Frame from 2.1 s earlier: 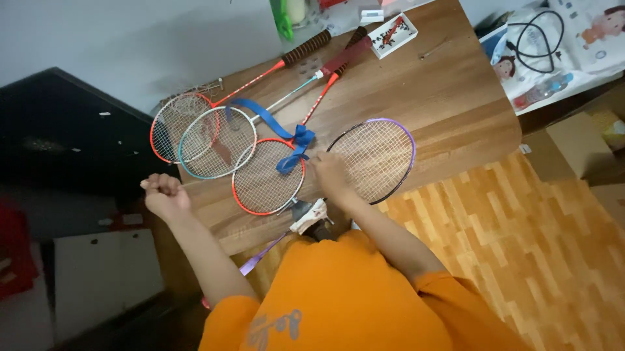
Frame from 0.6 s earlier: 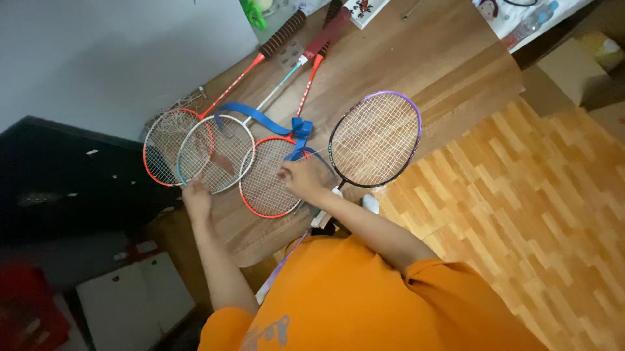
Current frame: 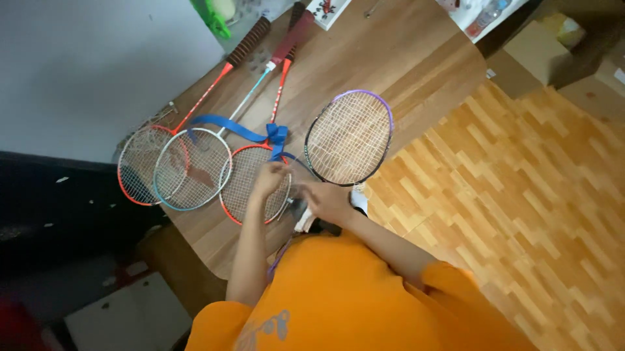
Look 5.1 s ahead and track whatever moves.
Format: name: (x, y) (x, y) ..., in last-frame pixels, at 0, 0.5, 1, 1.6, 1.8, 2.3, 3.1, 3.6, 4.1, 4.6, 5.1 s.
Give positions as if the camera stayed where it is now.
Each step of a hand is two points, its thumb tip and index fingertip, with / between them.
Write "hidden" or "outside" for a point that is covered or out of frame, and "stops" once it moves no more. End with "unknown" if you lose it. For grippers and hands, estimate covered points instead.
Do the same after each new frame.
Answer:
thin white racket string: (291, 177) (315, 172) (325, 178) (301, 174) (306, 171) (310, 171) (263, 169) (135, 260) (124, 288) (93, 292) (152, 250)
left hand: (289, 169)/(290, 172) (275, 157)/(274, 165) (247, 156)/(245, 161) (238, 177)/(236, 174) (296, 166)/(287, 159) (276, 159)/(282, 164) (218, 167)/(218, 173) (142, 244)/(149, 249) (117, 293)/(129, 301) (87, 297)/(88, 297) (103, 250)/(115, 242)
right hand: (308, 195)/(304, 189) (354, 185)/(358, 191) (407, 204)/(403, 202) (360, 191)/(359, 187) (355, 190)/(355, 189) (377, 187)/(375, 189) (413, 204)/(408, 200) (358, 198)/(356, 205) (300, 148)/(293, 144) (286, 154)/(284, 158) (263, 160)/(263, 163)

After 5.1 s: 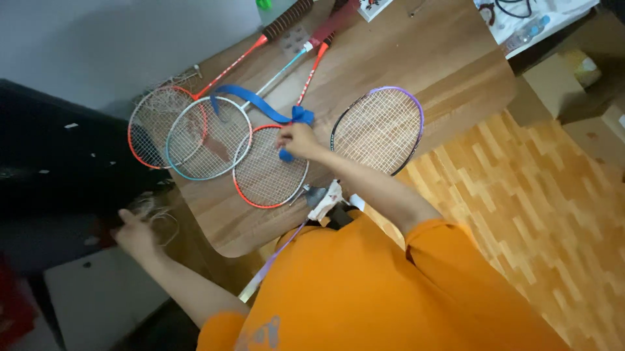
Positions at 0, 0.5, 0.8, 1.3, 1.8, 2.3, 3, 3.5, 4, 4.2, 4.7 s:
thin white racket string: (154, 216) (260, 166) (303, 152) (310, 149) (311, 148) (307, 117) (324, 134) (321, 128) (318, 128) stops
left hand: (103, 208)/(116, 202) (218, 165)/(231, 171) (317, 169)/(319, 172) (319, 160)/(318, 147) (329, 160)/(327, 156) (339, 140)/(338, 142) (324, 127)/(323, 132) (322, 135)/(322, 139) (322, 139)/(320, 141) stops
right hand: (281, 143)/(280, 146) (288, 163)/(287, 166) (297, 142)/(284, 131) (310, 157)/(327, 154) (312, 149)/(314, 151) (295, 97)/(295, 90) (329, 141)/(327, 137) (329, 141)/(325, 140) (330, 143)/(326, 142) (331, 144)/(328, 146) (330, 145)/(330, 146)

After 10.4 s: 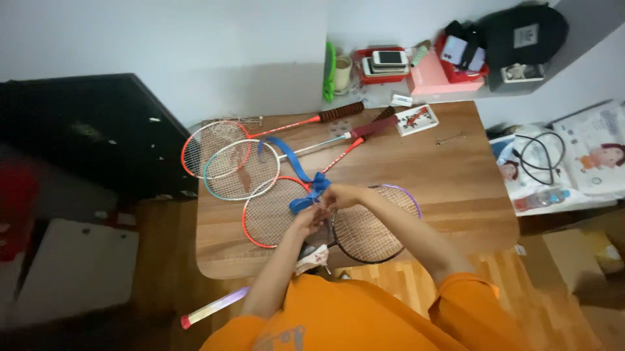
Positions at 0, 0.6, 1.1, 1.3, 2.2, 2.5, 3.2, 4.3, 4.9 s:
right hand: (329, 213)/(324, 210) (332, 209)/(329, 206) (330, 210)/(327, 207) (331, 209)/(328, 206) (331, 210)/(327, 208) (331, 212)/(328, 209) (332, 215)/(328, 212) (327, 215)/(328, 212) (339, 199)/(343, 194)

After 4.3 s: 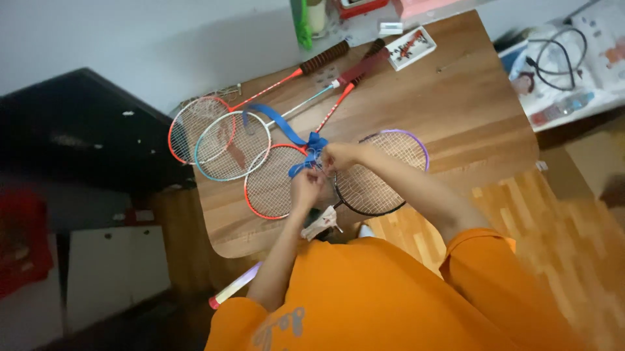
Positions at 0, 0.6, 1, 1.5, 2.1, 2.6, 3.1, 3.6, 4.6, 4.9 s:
thin white racket string: (320, 164) (328, 161) (329, 160) (330, 162) (329, 161) (329, 161) (329, 160) (327, 162) (338, 186) (341, 183)
left hand: (324, 179)/(321, 177) (328, 175)/(329, 172) (328, 172)/(329, 169) (329, 168)/(330, 167) (330, 169)/(330, 167) (329, 171)/(330, 170) (330, 168)/(330, 169) (326, 168)/(325, 162) (352, 195)/(349, 194) (354, 191)/(353, 192)
right hand: (327, 177)/(328, 173) (336, 159)/(339, 153) (338, 169)/(343, 168) (339, 168)/(342, 168) (338, 168)/(342, 168) (340, 169)/(342, 167) (336, 169)/(342, 169) (340, 176)/(344, 175) (357, 199)/(348, 186) (358, 194)/(356, 185)

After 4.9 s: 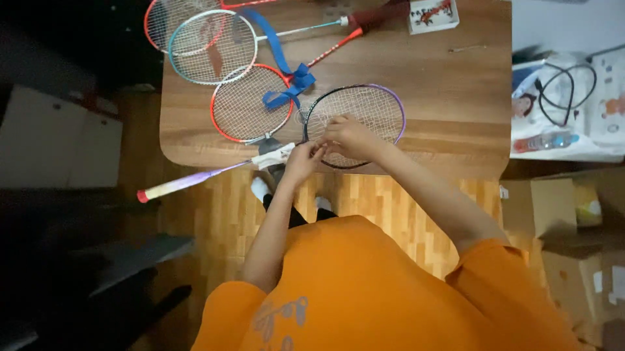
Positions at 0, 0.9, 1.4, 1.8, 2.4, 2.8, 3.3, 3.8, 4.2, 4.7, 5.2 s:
thin white racket string: (314, 137) (325, 159) stops
left hand: (324, 150)/(323, 151) (320, 168)/(323, 162) (315, 165)/(316, 157) (317, 165)/(319, 159) (311, 164)/(313, 157) (312, 164)/(314, 157) (327, 157)/(323, 156) stops
right hand: (326, 154)/(328, 144) (331, 157)/(333, 153) (327, 156)/(332, 152) (327, 154)/(331, 149) (327, 155)/(331, 151) (328, 153)/(331, 151) (328, 161)/(336, 158) (333, 160)/(333, 156) stops

